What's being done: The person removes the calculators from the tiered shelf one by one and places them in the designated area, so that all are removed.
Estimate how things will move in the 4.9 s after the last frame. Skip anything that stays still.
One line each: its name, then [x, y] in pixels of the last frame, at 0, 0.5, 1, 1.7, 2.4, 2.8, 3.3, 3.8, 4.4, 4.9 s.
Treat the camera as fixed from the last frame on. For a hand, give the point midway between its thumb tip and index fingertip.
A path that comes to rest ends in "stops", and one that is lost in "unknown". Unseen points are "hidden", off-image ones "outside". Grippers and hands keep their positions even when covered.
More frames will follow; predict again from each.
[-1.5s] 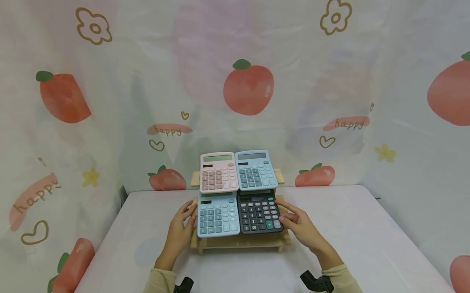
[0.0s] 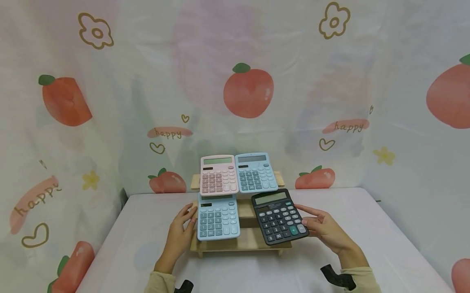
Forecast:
black calculator: [279, 217] [289, 214] [298, 211] [310, 208] [311, 202] [309, 206] [306, 211] [303, 214] stops
right hand: [304, 212] [315, 210] [323, 206] [336, 201] [339, 202] [337, 206] [331, 210] stops

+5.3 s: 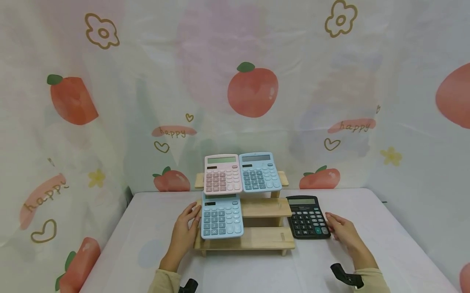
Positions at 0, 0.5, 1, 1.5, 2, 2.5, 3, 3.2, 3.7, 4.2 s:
right hand: [335, 212] [337, 210] [337, 204] [332, 199] [317, 199] [300, 202] [283, 208] [275, 213] [259, 223] [250, 227]

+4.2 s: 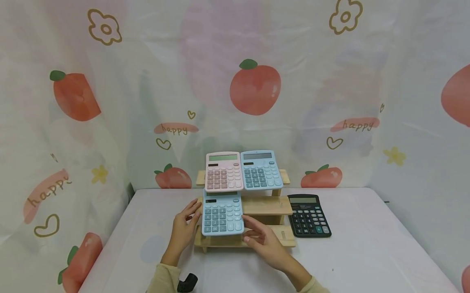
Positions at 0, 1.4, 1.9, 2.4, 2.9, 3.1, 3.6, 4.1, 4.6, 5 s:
light blue calculator: [222, 213] [225, 217] [226, 220] [226, 221] [228, 223] [231, 225] [242, 228] [255, 227] [271, 225] [285, 221]
right hand: [250, 225] [253, 229] [254, 226] [253, 226] [256, 226] [259, 228] [271, 230] [285, 229] [302, 226] [314, 222]

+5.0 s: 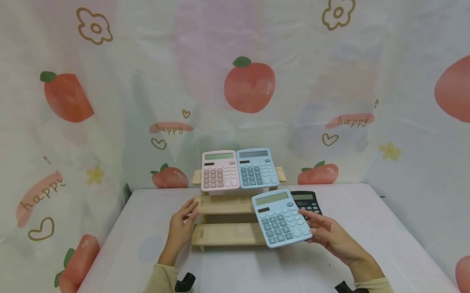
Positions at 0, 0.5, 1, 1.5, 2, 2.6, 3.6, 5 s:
light blue calculator: [281, 218] [295, 212] [305, 206] [313, 203] [323, 200] [329, 202] [342, 207] [342, 211]
right hand: [310, 219] [324, 213] [334, 208] [343, 208] [353, 205] [356, 206] [371, 214] [374, 219]

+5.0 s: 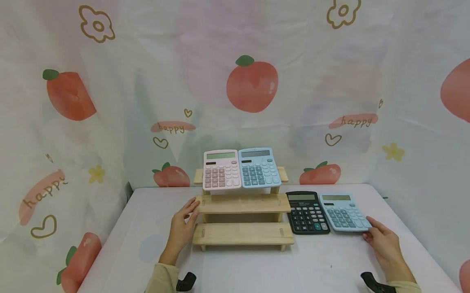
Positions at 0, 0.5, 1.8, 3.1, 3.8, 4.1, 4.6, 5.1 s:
right hand: [376, 221] [376, 218] [373, 217] [360, 206] [335, 204] [327, 199] [308, 190] [295, 183]

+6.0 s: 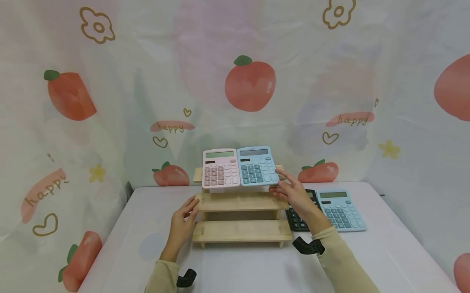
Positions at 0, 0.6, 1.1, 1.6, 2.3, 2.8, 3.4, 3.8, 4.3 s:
light blue calculator: [258, 166] [258, 165] [258, 167] [261, 170] [266, 176] [269, 184] [277, 193] [280, 201] [292, 211]
right hand: [285, 174] [285, 175] [286, 175] [289, 178] [295, 185] [299, 192] [308, 202] [312, 209] [324, 220]

